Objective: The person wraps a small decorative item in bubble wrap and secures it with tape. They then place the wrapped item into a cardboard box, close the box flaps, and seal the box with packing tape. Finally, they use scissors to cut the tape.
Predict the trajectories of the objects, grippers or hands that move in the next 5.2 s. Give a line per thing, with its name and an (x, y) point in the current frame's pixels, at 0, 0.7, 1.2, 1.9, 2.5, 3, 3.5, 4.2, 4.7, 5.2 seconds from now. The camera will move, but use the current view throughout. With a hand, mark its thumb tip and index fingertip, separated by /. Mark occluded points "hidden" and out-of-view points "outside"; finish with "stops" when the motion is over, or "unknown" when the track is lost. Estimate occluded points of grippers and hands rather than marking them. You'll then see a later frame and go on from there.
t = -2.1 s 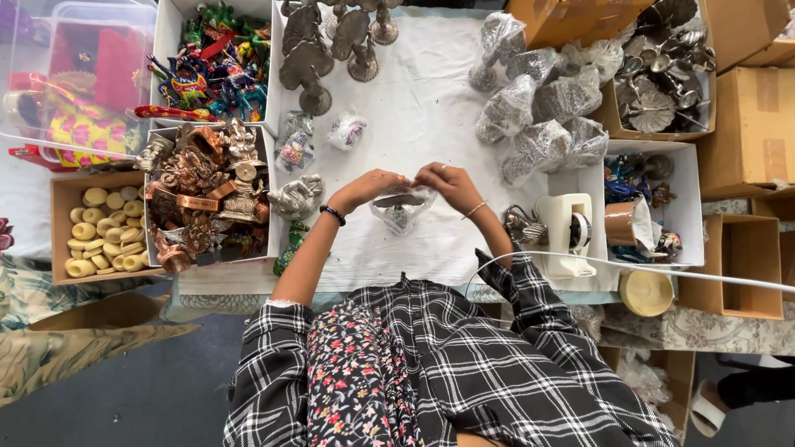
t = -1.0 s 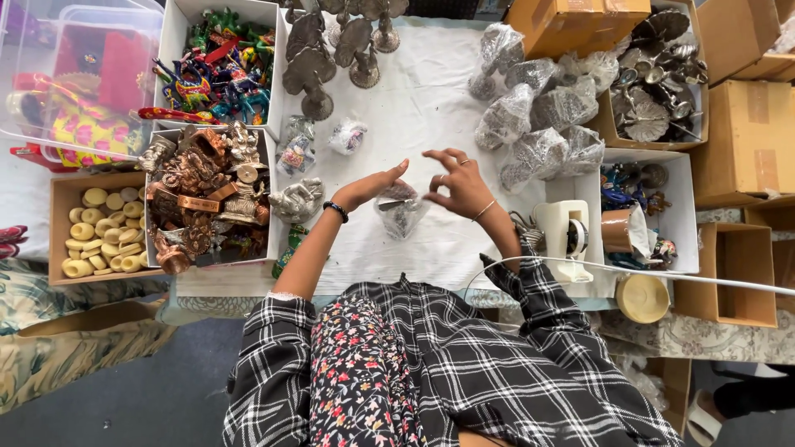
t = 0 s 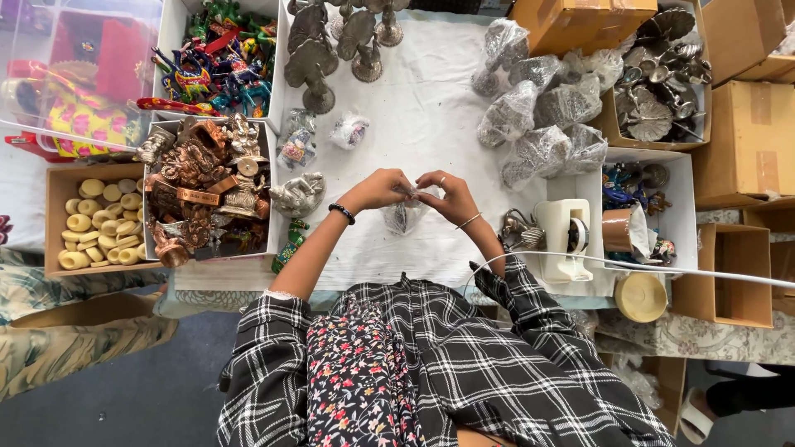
left hand: (411, 201)/(412, 194) (392, 170)/(397, 170) (403, 187)/(401, 179) (387, 196)/(397, 190) (394, 188)/(392, 191) (406, 197)/(407, 184) (403, 197)/(403, 187) (399, 199)/(403, 192) (408, 201)/(408, 193) (401, 199)/(401, 195)
right hand: (416, 198)/(419, 188) (421, 192)/(422, 192) (421, 192)/(422, 191) (421, 191)/(422, 192) (419, 191)/(421, 193) (416, 196)/(416, 197) (417, 195)/(414, 176) (418, 193)/(417, 189) (412, 195)/(412, 194) (404, 197)/(403, 202)

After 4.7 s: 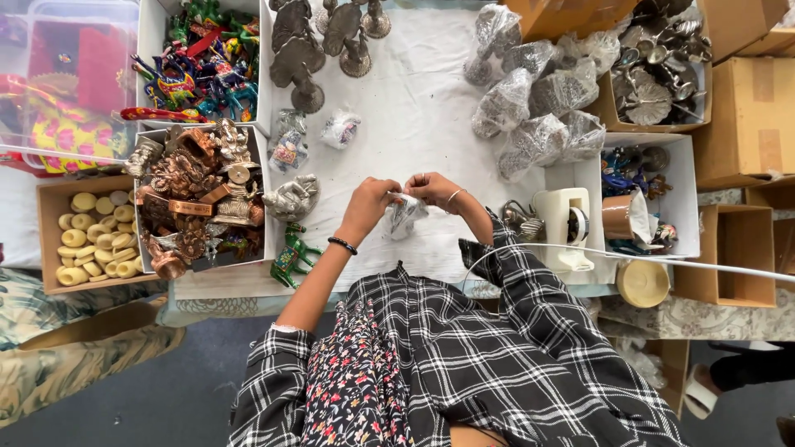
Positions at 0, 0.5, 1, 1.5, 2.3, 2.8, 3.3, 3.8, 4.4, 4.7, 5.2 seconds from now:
bubble-wrapped metal ornament: (401, 216) (389, 224) (371, 227) (350, 249) (414, 192) (415, 192) (422, 189) (436, 181) (436, 171) (436, 175) (429, 177)
left hand: (401, 200)/(399, 191) (393, 198)/(393, 193) (355, 223)/(349, 213) (336, 259)/(330, 247) (409, 211)/(400, 203) (402, 211)/(396, 203) (414, 205)/(404, 198) (426, 197)/(418, 191) (426, 188)/(418, 183) (423, 195)/(417, 189) (411, 199)/(405, 189)
right hand: (405, 191)/(405, 191) (397, 194)/(397, 199) (496, 208)/(492, 205) (589, 254)/(591, 249) (587, 286)/(592, 280) (585, 294)/(590, 293) (595, 304)/(594, 301) (535, 320)/(543, 314) (437, 190)/(450, 178) (428, 196)/(438, 160) (444, 189)/(444, 180)

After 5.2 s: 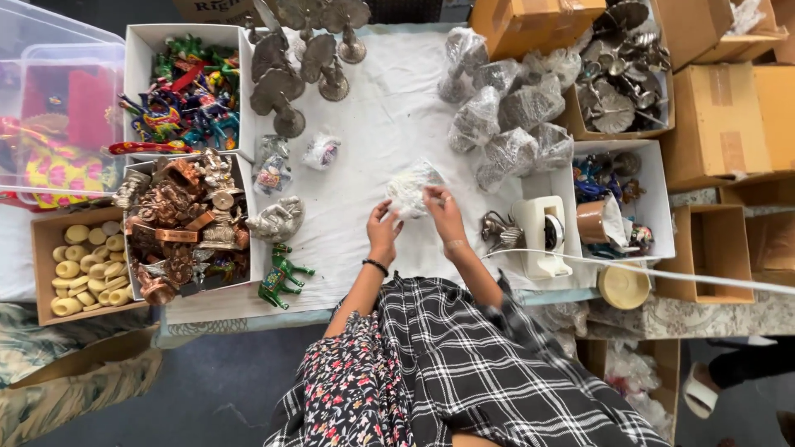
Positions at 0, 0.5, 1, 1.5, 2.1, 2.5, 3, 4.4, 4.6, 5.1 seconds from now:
left hand: (396, 210)/(390, 201) (370, 208)/(373, 205) (503, 250)/(510, 260) (567, 271)/(563, 279) (569, 277)/(560, 285) (566, 303)/(559, 299) (475, 244)/(477, 240) (382, 176)/(385, 177) (385, 177)/(388, 179) (387, 191)/(384, 188)
right hand: (425, 198)/(425, 190) (563, 278)/(567, 270) (565, 271)/(568, 257) (576, 293)/(577, 290) (563, 304)/(570, 303) (553, 328)/(563, 328) (487, 264)/(488, 260) (404, 200)/(413, 187) (402, 203)/(415, 191) (413, 221)/(433, 203)

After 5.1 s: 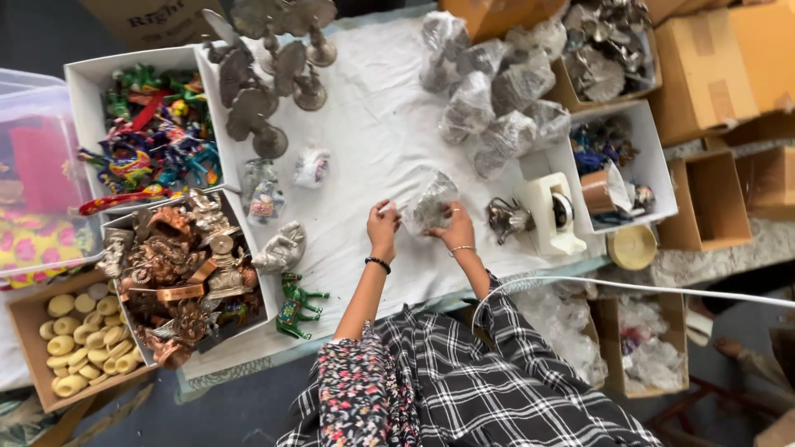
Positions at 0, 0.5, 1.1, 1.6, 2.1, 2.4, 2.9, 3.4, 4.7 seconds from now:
bubble-wrapped metal ornament: (430, 204) (435, 197) (427, 205) (431, 217) (429, 214) (422, 215) (423, 201) (436, 204) (434, 250)
white paper piece: (619, 190) (619, 190) (619, 190) (619, 190) (619, 190) (619, 190) (619, 190) (581, 172) (532, 154)
left hand: (394, 204)/(390, 201) (424, 217)/(414, 213) (402, 210)/(397, 191) (353, 185)/(335, 173) (383, 284)/(378, 264) (390, 284)/(383, 262) (394, 248)/(378, 234) (429, 199)/(417, 191) (396, 231)/(432, 220)
right hand: (427, 231)/(445, 208) (455, 215)/(455, 210) (454, 233)/(459, 209) (446, 246)/(444, 223) (444, 247)/(441, 222) (437, 268)/(435, 233) (580, 190)/(585, 189) (589, 182)/(594, 199) (527, 159)/(526, 160)

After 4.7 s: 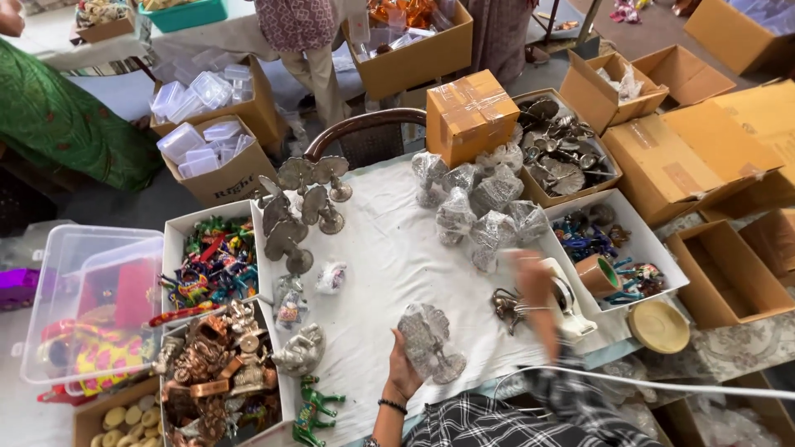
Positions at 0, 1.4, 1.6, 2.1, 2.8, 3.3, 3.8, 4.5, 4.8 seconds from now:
bubble-wrapped metal ornament: (429, 341) (429, 157) (420, 148) (413, 139) (420, 139) stops
white paper piece: (519, 257) (628, 271) stops
left hand: (393, 327)/(429, 317) (426, 142)/(428, 146) (415, 136)/(421, 142) (394, 153)/(401, 152) (373, 215)/(367, 206) (340, 233)/(325, 226) (421, 334)/(412, 310) (431, 351)/(422, 331) (431, 354)/(421, 336)
right hand: (508, 258)/(510, 260) (399, 303)/(394, 291) (394, 306)/(389, 286) (393, 297)/(387, 275) (393, 317)/(387, 295) (397, 318)/(390, 293) (636, 287)/(634, 283) (679, 192)/(670, 200) (677, 195)/(670, 201)

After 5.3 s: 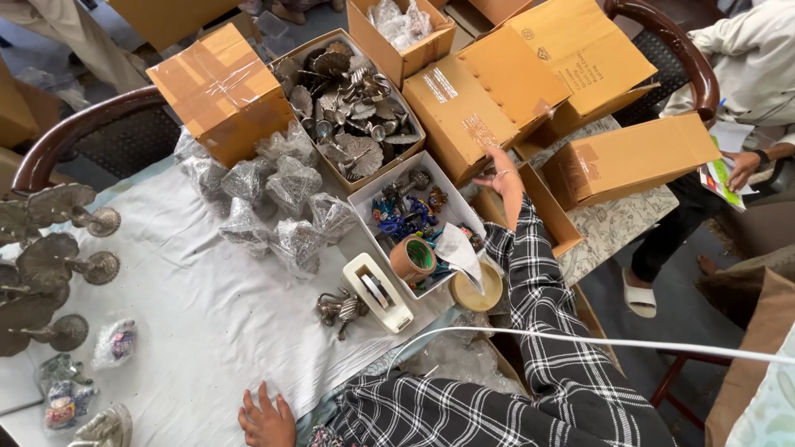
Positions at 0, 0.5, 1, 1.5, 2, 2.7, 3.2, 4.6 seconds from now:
cardboard box with taped bottom: (460, 114) (465, 104) (386, 213) (143, 381) (135, 377) (145, 368) stops
brown packing tape roll: (412, 258) (412, 258) (412, 258) (412, 258) (412, 258) (412, 258) (392, 248) (156, 374)
left hand: (279, 394)/(262, 381) (274, 389)/(255, 380) (246, 329)/(228, 307) (131, 413)/(98, 393) (101, 427)/(77, 408) outside outside (131, 416)/(119, 410)
right hand: (487, 145)/(486, 151) (495, 167)/(495, 161) (446, 227)/(443, 219) (214, 426)/(158, 425) (338, 334)/(314, 334) (397, 178)/(395, 176) (400, 279)/(394, 264) (218, 356)/(210, 365)

